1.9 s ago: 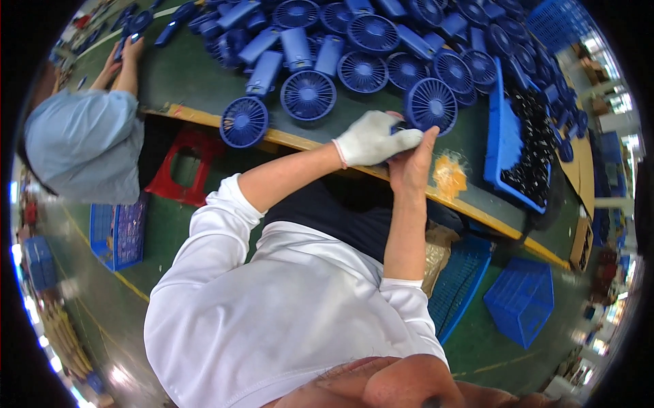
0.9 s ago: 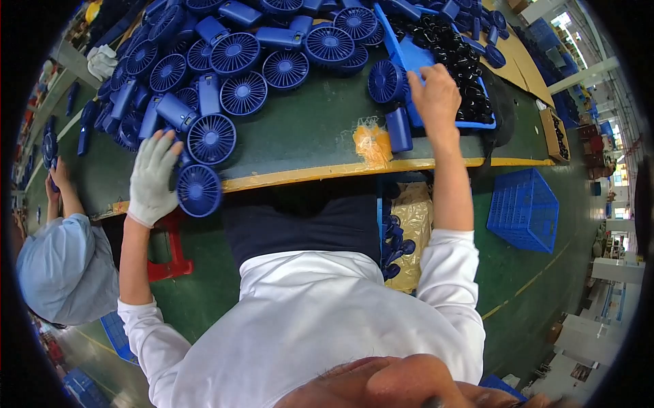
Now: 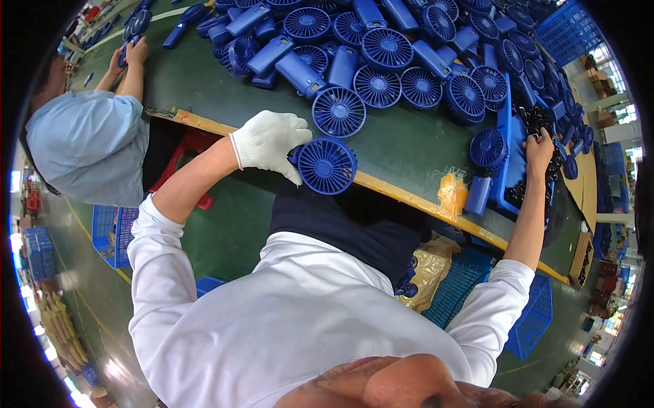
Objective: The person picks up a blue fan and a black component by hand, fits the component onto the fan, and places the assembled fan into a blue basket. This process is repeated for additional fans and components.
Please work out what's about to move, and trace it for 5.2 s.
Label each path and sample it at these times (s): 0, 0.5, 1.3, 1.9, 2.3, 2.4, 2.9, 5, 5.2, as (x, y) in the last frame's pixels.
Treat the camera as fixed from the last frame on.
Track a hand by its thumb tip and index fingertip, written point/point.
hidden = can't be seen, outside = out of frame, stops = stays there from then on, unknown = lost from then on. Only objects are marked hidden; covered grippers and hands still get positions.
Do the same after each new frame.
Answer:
blue handheld fan: (317, 163) (356, 175) (385, 131) (399, 132) (402, 131) (402, 133) (403, 137) (473, 158) (473, 158)
blue handheld fan: (328, 102) (328, 102) (328, 102) (328, 102) (328, 102) (328, 102) (328, 102) (330, 99) (363, 105)
black plastic clip: (535, 136) (456, 174) (389, 165) (388, 159) (382, 157) (380, 158) (390, 151) hidden hidden
black plastic clip: hidden hidden hidden hidden hidden hidden hidden (468, 159) (397, 166)
left hand: (297, 177)/(300, 143) (335, 175)/(334, 154) (375, 162)/(375, 159) (397, 171)/(384, 153) (396, 170)/(380, 156) (391, 166)/(380, 153) (387, 133)/(385, 168) (343, 134)/(341, 133) (361, 138)/(367, 140)
right hand: (527, 134)/(535, 125) (451, 174)/(456, 169) (386, 174)/(390, 163) (400, 163)/(398, 152) (394, 162)/(387, 168) (403, 161)/(389, 166) (407, 139)/(388, 154) (473, 167)/(477, 158) (403, 175)/(401, 164)

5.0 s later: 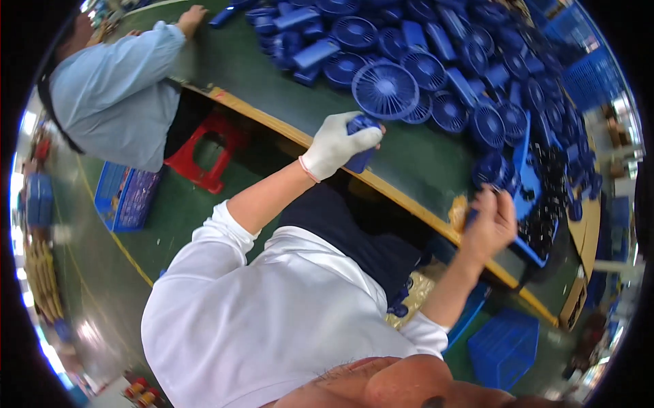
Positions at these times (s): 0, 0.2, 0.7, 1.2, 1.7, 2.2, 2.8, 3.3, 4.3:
blue handheld fan: (379, 104) (402, 115) (400, 149) (426, 166) (456, 171) (457, 174) (493, 208) (489, 239) (478, 184)
black plastic clip: (487, 190) (425, 180) (380, 174) (415, 182) (439, 184) (439, 185) (470, 210) (468, 230) (470, 212)
left hand: (382, 139)/(378, 139) (398, 146)/(401, 150) (397, 187)/(390, 182) (407, 159)/(407, 196) (430, 159)/(428, 206) (436, 218)/(438, 209) (433, 212)/(438, 175) (431, 234)/(445, 215) (385, 60)/(402, 38)
right hand: (491, 198)/(495, 190) (428, 189)/(429, 179) (424, 188)/(398, 177) (436, 172)/(405, 173) (452, 176)/(435, 189) (453, 179)/(425, 190) (476, 208)/(471, 197) (475, 268)/(469, 199) (456, 205)/(478, 203)

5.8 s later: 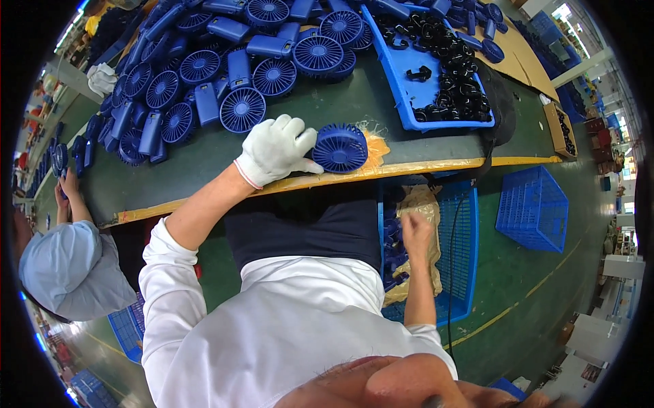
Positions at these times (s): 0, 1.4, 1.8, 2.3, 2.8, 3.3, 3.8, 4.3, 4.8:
blue handheld fan: (329, 150) (303, 114) (325, 116) (379, 90) (384, 89) stops
blue handheld fan: (308, 52) (308, 52) (308, 52) (314, 48) (317, 110) (314, 145) (266, 112) (256, 121) (297, 126)
black plastic clip: hidden (316, 141) (336, 135) (367, 118) (392, 105) hidden hidden hidden hidden
black plastic clip: hidden hidden hidden hidden (432, 79) (390, 106) (309, 113) (273, 138) hidden
left hand: (314, 170)/(306, 138) (318, 148)/(309, 146) (310, 123)/(331, 150) (285, 57)/(297, 33) (294, 132)/(287, 103) (308, 163)/(286, 148) (277, 120)/(307, 136) (291, 135)/(295, 151) (286, 131)/(316, 161)
right hand: (403, 218)/(407, 221) (325, 141)/(315, 154) (323, 127)/(320, 134) (370, 112)/(388, 107) (431, 77)/(433, 72) (395, 99)/(393, 92) (313, 123)/(312, 114) (304, 145)/(310, 140) (302, 144)/(302, 134)

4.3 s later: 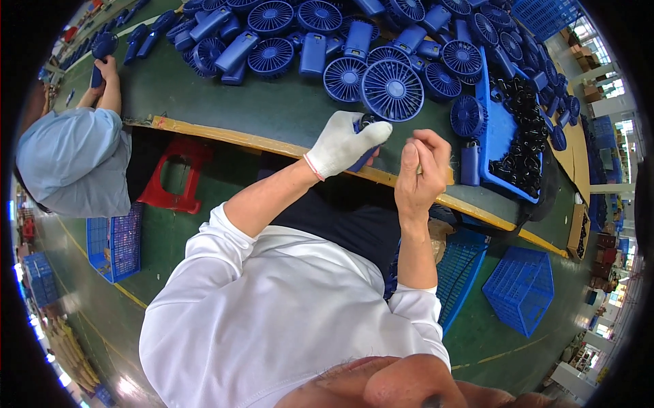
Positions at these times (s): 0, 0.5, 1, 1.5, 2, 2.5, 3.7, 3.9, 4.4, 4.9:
blue handheld fan: (385, 102) (416, 128) (460, 128) stops
blue handheld fan: (348, 68) (348, 68) (362, 83) (411, 134) (406, 157) (360, 91) (443, 174) (445, 169) (438, 142) (441, 120)
blue handheld fan: hidden hidden hidden hidden (418, 82) (418, 82) (418, 82) (416, 92) (380, 115) (379, 184)
black plastic clip: hidden hidden hidden hidden (524, 104) (422, 161) (440, 186) (442, 190) (439, 160) (434, 132)
left hand: (389, 128)/(380, 144) (386, 122)/(394, 162) (372, 104)/(365, 75) (394, 146)/(382, 121) (387, 168)/(374, 144) (364, 118)/(367, 123) (407, 155)/(411, 149) (403, 84)/(428, 80) (385, 92)/(403, 97) (356, 169)/(372, 157)
right hand: (400, 144)/(402, 141) (394, 141)/(393, 131) (438, 141)/(453, 149) (493, 103)/(492, 95) (521, 112)/(525, 108) (408, 171)/(427, 158) (416, 173)/(434, 161) (429, 177)/(445, 178) (423, 154)/(444, 149) (504, 107)/(506, 108)

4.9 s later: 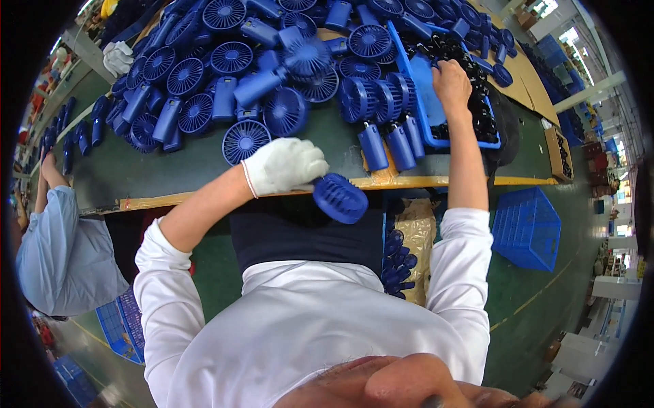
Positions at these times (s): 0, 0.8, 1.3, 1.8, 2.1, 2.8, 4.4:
blue handheld fan: (332, 193) (342, 159) (344, 132) (331, 149) (322, 145) (343, 132) hidden
blue handheld fan: hidden (312, 86) (312, 86) (312, 86) (312, 86) (310, 76) (353, 185)
black plastic clip: (436, 64) (441, 117) (336, 169) (314, 176) (333, 176) hidden hidden
left hand: (307, 187)/(317, 171) (333, 181)/(319, 171) (345, 176)/(338, 166) (327, 176)/(324, 183) (317, 166)/(314, 143) (295, 91)/(288, 66) (337, 188)/(333, 169)
right hand: (433, 69)/(437, 69) (439, 112)/(446, 104) (335, 177)/(344, 167) (347, 165)/(312, 167) (308, 171)/(318, 151) (339, 148)/(358, 137) (402, 204)/(421, 199)

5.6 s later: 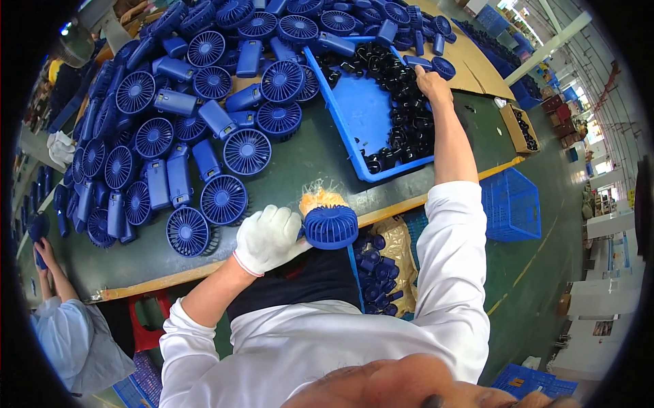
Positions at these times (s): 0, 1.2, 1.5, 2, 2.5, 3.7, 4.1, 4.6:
blue handheld fan: (321, 228) (322, 219) (321, 209) (271, 167) (285, 161) (298, 186) (304, 192) (327, 145)
black plastic clip: hidden hidden hidden (403, 116) (332, 197) (286, 214) (295, 210) hidden
left hand: (305, 238)/(295, 223) (309, 230)/(294, 218) (311, 226)/(290, 218) (278, 195)/(289, 187) (299, 197)/(302, 194) (303, 216)/(293, 212) (272, 195)/(304, 228) (188, 206)/(170, 186)
right hand: (417, 65)/(428, 79) (399, 112)/(399, 106) (395, 129)/(387, 120) (403, 124)/(408, 119) (325, 206)/(331, 176) (325, 215)/(299, 206) (298, 200)/(294, 207) (319, 162)/(337, 164)

